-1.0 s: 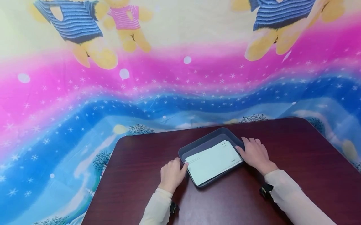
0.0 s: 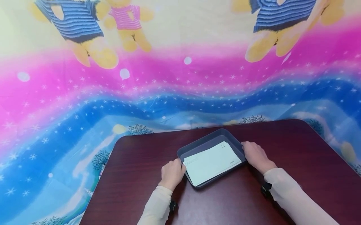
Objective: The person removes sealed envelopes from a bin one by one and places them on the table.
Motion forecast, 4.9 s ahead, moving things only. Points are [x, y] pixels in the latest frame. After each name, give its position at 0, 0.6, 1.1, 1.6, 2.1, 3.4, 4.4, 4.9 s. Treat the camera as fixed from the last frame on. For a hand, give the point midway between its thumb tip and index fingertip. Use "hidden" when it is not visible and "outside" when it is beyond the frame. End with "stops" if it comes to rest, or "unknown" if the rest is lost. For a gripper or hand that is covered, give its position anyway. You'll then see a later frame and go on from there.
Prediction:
dark gray plastic bin: [212, 159] [207, 160] [200, 161] [194, 162] [188, 162] [175, 161] stops
pale green envelope: [212, 163] [205, 165] [199, 167] [191, 167] [186, 168] [174, 166] stops
left hand: [183, 168] [176, 169] [168, 169] [163, 169] [158, 166] [148, 162] [148, 161] [148, 159]
right hand: [245, 146] [240, 152] [233, 157] [229, 160] [222, 163] [211, 167] [208, 166] [208, 163]

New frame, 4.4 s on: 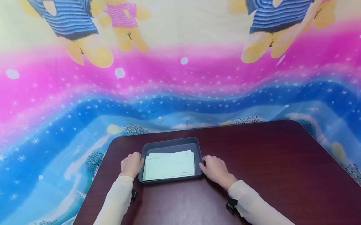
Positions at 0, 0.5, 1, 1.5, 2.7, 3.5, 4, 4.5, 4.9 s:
left hand: [144, 162] [143, 160] [142, 156] [146, 156] [153, 161] [157, 162] [159, 163] stops
right hand: [204, 166] [204, 163] [205, 161] [205, 158] [193, 158] [186, 157] stops

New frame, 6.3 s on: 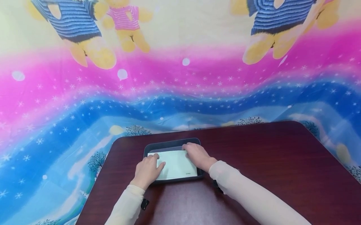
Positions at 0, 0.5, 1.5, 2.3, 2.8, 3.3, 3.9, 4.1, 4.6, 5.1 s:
pale green envelope: [172, 164] [175, 164] [183, 155] [194, 154] [201, 154] [213, 153] [227, 150] [232, 150] [239, 151] [246, 150]
left hand: [163, 162] [163, 161] [166, 159] [175, 158] [177, 158] [182, 159] [188, 159] [192, 160] [202, 160] [206, 161]
right hand: [186, 154] [185, 149] [199, 140] [211, 139] [218, 140] [231, 140] [247, 138] [252, 139] [259, 140] [265, 139]

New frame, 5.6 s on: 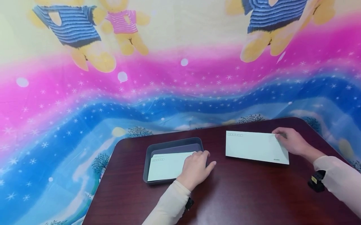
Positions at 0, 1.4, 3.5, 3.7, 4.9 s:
pale green envelope: [256, 146] [273, 144] [283, 141] stops
left hand: [214, 160] [231, 165] [235, 167] [235, 167] [233, 165]
right hand: [275, 134] [292, 135] [287, 141] [287, 140] [270, 137]

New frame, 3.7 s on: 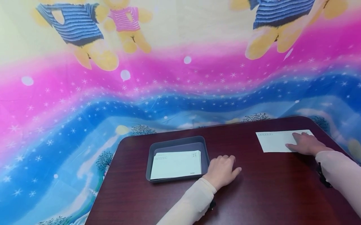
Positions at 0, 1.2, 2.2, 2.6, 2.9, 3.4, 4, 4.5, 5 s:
left hand: [239, 168] [237, 165] [229, 162] [224, 162] [220, 162] [215, 163] [208, 163] [203, 164] [196, 165]
right hand: [294, 140] [275, 137] [255, 144] [249, 147] [244, 150] [238, 157] [233, 160] [226, 162] [222, 161]

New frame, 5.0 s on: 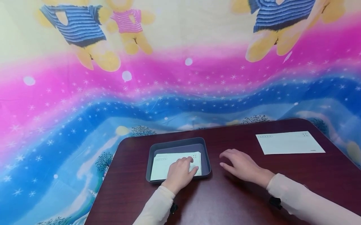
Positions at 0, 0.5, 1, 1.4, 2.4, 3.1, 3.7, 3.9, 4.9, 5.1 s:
left hand: [197, 166] [192, 166] [185, 166] [182, 167] [173, 165] [171, 165] stops

